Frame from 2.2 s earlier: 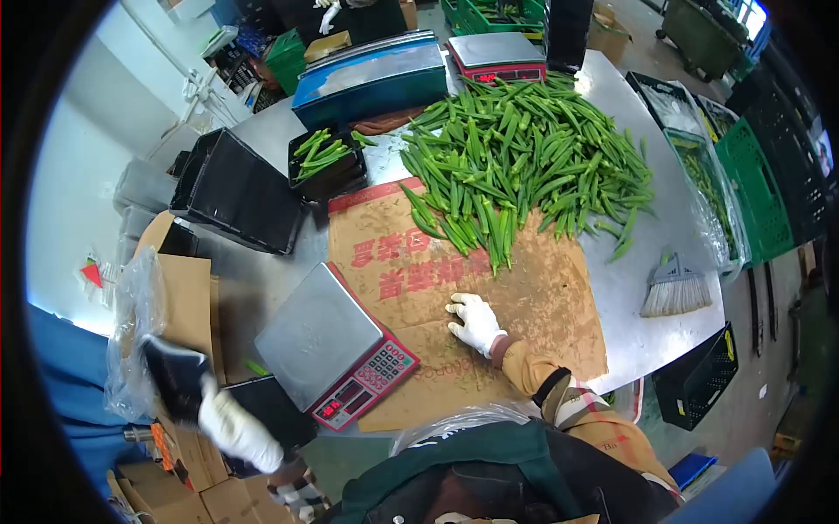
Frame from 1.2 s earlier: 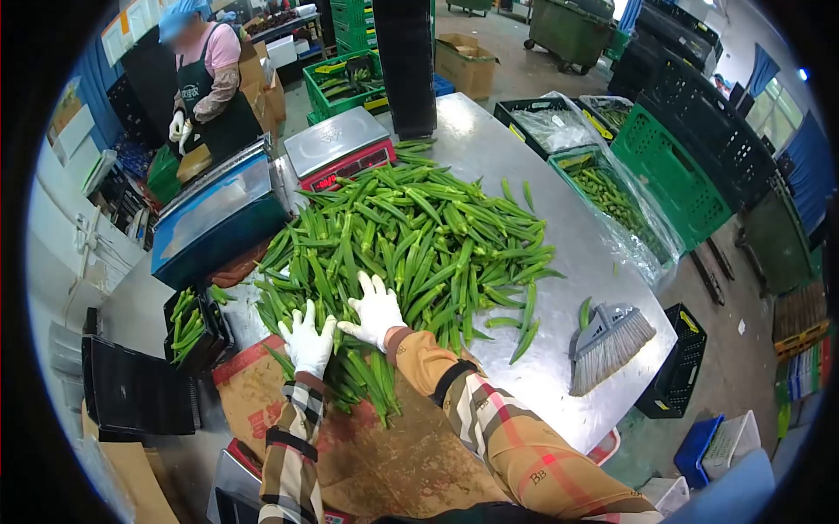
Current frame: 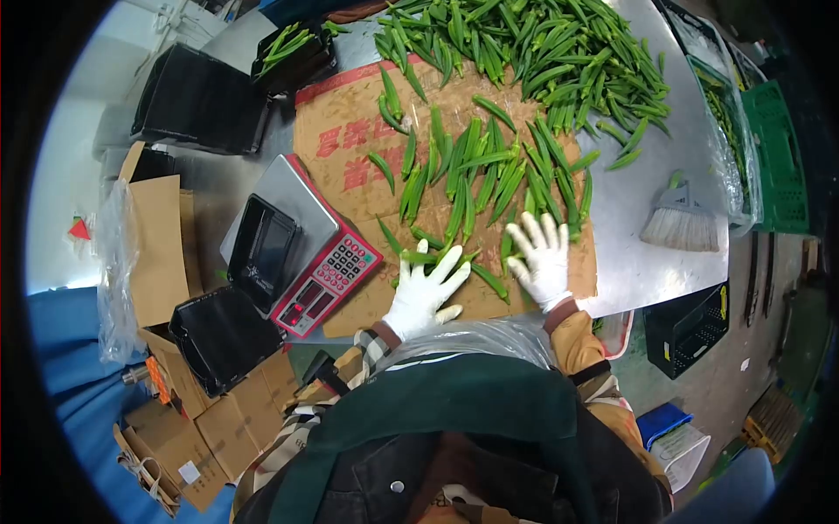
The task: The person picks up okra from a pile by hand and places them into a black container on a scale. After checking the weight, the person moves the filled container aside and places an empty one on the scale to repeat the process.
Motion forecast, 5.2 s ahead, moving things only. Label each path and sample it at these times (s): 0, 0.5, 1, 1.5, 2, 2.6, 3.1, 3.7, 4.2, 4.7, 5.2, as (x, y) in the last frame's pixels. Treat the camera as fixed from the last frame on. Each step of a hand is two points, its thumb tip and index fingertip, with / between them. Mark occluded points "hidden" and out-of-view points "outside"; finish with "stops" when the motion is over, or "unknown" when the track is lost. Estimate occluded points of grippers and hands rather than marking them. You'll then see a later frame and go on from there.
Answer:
bunch of okra: hidden (428, 269) (429, 277) (422, 274) (430, 252) (432, 251) (483, 208) (481, 246) (329, 239) (252, 251) (252, 251)
left hand: (457, 306)/(465, 262) (413, 317)/(418, 294) (423, 294)/(414, 265) (420, 284)/(419, 274) (426, 251)/(427, 246) (429, 253)/(426, 243) (479, 217)/(461, 194) (466, 237)/(479, 223) (294, 234)/(299, 206) (197, 258)/(199, 239) (183, 291)/(184, 275)
right hand: (512, 261)/(512, 227) (491, 274)/(490, 252) (460, 286)/(453, 272) (563, 233)/(592, 224) (532, 231)/(547, 212) (529, 268)/(545, 251) (492, 241)/(519, 211) (493, 245)/(483, 233) (329, 226)/(316, 223) (334, 228)/(325, 230) (499, 302)/(509, 269)

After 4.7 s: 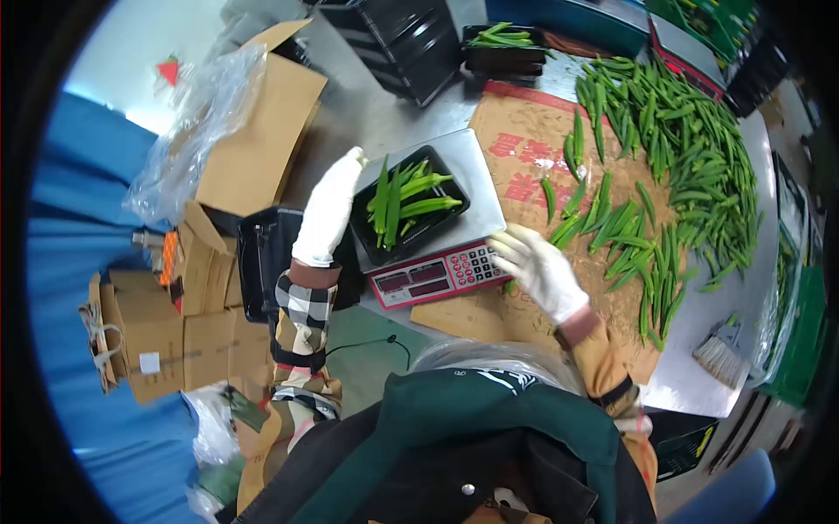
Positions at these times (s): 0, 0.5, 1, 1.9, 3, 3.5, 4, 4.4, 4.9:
black plastic tray: (409, 206) (409, 206) (409, 206) (417, 208) (455, 147) (509, 96) (505, 63) stops
bunch of okra: (404, 200) (404, 200) (428, 200) (423, 208) (457, 148) (509, 97) (505, 59) stops
left hand: (354, 172)/(360, 155) (313, 196)/(316, 179) (430, 220)/(422, 191) (394, 205)/(385, 192) (418, 175)/(422, 176) (488, 117)/(475, 108) (483, 71)/(470, 71) (466, 71)/(467, 71) (280, 250)/(282, 252)
right hand: (529, 234)/(506, 228) (582, 358)/(606, 335) (584, 346)/(595, 332) (588, 338)/(599, 328) (559, 296)/(553, 289) (583, 288)/(578, 283) (596, 274)/(592, 270) (593, 281)/(588, 275) (610, 309)/(609, 301)

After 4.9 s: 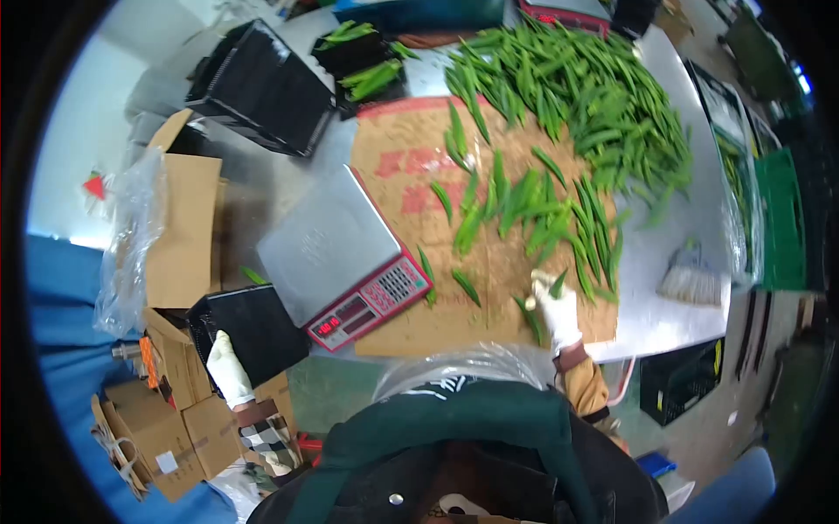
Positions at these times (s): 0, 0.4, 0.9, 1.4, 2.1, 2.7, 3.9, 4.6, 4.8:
black plastic tray: (244, 334) (180, 286) (358, 270) (294, 268) stops
bunch of okra: hidden hidden (465, 282) (539, 296) (629, 265) (607, 276) (579, 261) (541, 262) (507, 265)
left hand: (220, 332)/(225, 331) (220, 326)/(215, 321) (429, 269)/(425, 256) (332, 273)/(322, 243) (438, 262)/(442, 242) (459, 231)/(458, 214) (525, 197)/(523, 188) (542, 267)/(548, 239) (508, 272)/(509, 235)
right hand: (535, 286)/(533, 278) (537, 320)/(547, 303) (467, 299)/(474, 281) (535, 305)/(539, 290) (615, 271)/(628, 262) (600, 270)/(605, 254) (574, 253)/(577, 246) (545, 272)/(548, 247) (512, 276)/(513, 247)

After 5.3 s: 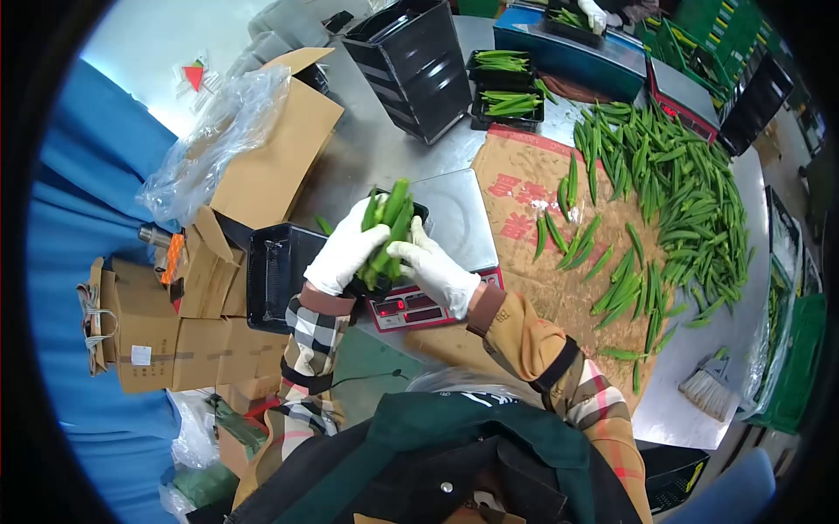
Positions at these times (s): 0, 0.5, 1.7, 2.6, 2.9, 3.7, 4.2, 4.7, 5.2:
black plastic tray: (389, 244) (389, 244) (389, 244) (389, 244) (444, 231) (320, 188) (447, 228) (463, 236) (478, 215)
bunch of okra: (385, 233) (455, 236) (453, 237) (471, 237) (470, 230) (360, 198) (461, 218) (463, 244) (476, 225)
okra pod: hidden hidden (478, 236) (526, 303) hidden hidden (480, 273) (541, 303) (539, 336)
left hand: (388, 232)/(390, 203) (436, 213)/(427, 187) (415, 239)/(402, 214) (470, 259)/(459, 220) (475, 249)/(438, 199) (335, 215)/(291, 177) (448, 222)/(420, 193) (343, 214)/(332, 202) (428, 213)/(431, 219)
right hand: (395, 248)/(409, 218) (551, 297)/(546, 286) (506, 225)/(503, 217) (513, 251)/(513, 247) (489, 245)/(485, 222) (302, 252)/(275, 212) (474, 225)/(474, 207) (539, 249)/(528, 250) (542, 287)/(530, 290)

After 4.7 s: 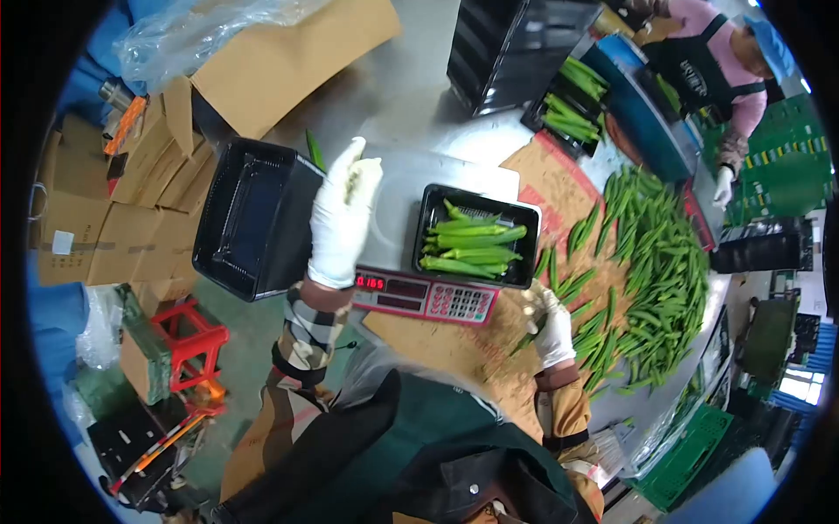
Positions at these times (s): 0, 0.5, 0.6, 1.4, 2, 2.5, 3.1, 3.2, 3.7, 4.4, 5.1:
black plastic tray: (476, 237) (502, 225) (548, 180) (571, 119) stops
black plastic tray: hidden hidden hidden (356, 241) (238, 193) (469, 245) (441, 229) stops
bunch of okra: (472, 245) (496, 235) (543, 188) (573, 113) stops
bunch of okra: hidden hidden hidden hidden (590, 350) (590, 350) (588, 352) (588, 357) (600, 349) (620, 374) (607, 349)
okra pod: (527, 339) (505, 362) (508, 357) (513, 366) (552, 384) (560, 414) hidden hidden hidden hidden hidden
left hand: (380, 174)/(366, 147) (469, 211)/(465, 215) (515, 169)/(510, 176) (397, 151)/(383, 104) (226, 204)/(219, 193) (500, 290)/(503, 275) (570, 306)/(577, 282) (565, 308)/(578, 282) (574, 314)/(579, 297) (580, 338)/(582, 330) (591, 293)/(599, 276)
right hand: (548, 289)/(533, 282) (525, 318)/(510, 313) (528, 312)/(514, 307) (527, 337)/(514, 324) (544, 383)/(544, 373) (553, 418)/(561, 416) (573, 358)/(583, 359) (573, 363)/(577, 361) (587, 346)/(594, 350) (609, 373)/(616, 370) (594, 357)/(615, 353)

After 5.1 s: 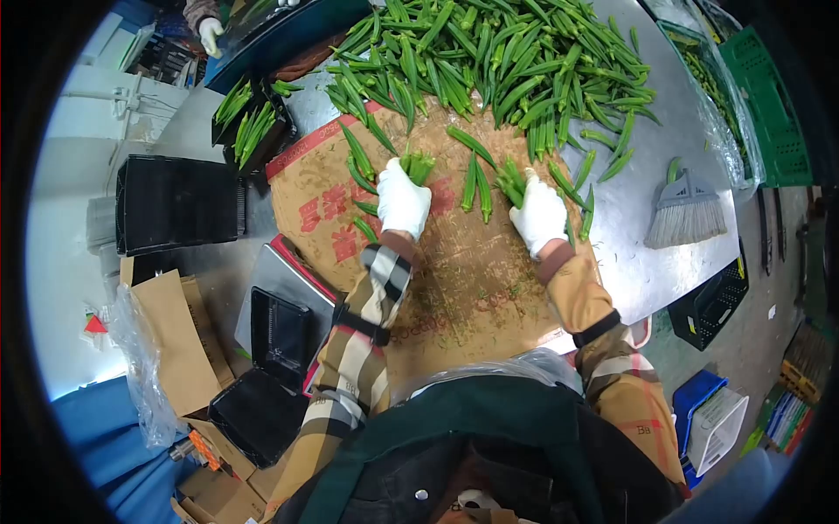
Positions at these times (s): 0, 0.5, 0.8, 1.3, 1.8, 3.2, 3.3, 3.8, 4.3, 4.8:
bunch of okra: (515, 183) (480, 175) (465, 212) (416, 279) (262, 353) (271, 348) stops
okra pod: hidden hidden hidden hidden hidden hidden hidden hidden (308, 385) (465, 359)
left hand: (418, 187)/(401, 168) (473, 185)/(464, 170) (454, 219)/(465, 196) (408, 307)/(383, 252) (255, 369)/(232, 336) (346, 379)/(337, 369) (396, 378)/(385, 360) (254, 387)/(245, 384) (312, 397)/(300, 385) (261, 373)/(253, 365)
right hand: (517, 206)/(533, 171) (482, 189)/(487, 176) (485, 213)/(478, 204) (415, 279)/(403, 272) (243, 367)/(266, 330) (383, 370)/(376, 337) (412, 347)/(406, 325) (551, 345)/(553, 331) (380, 385)/(377, 354) (442, 352)/(440, 344)

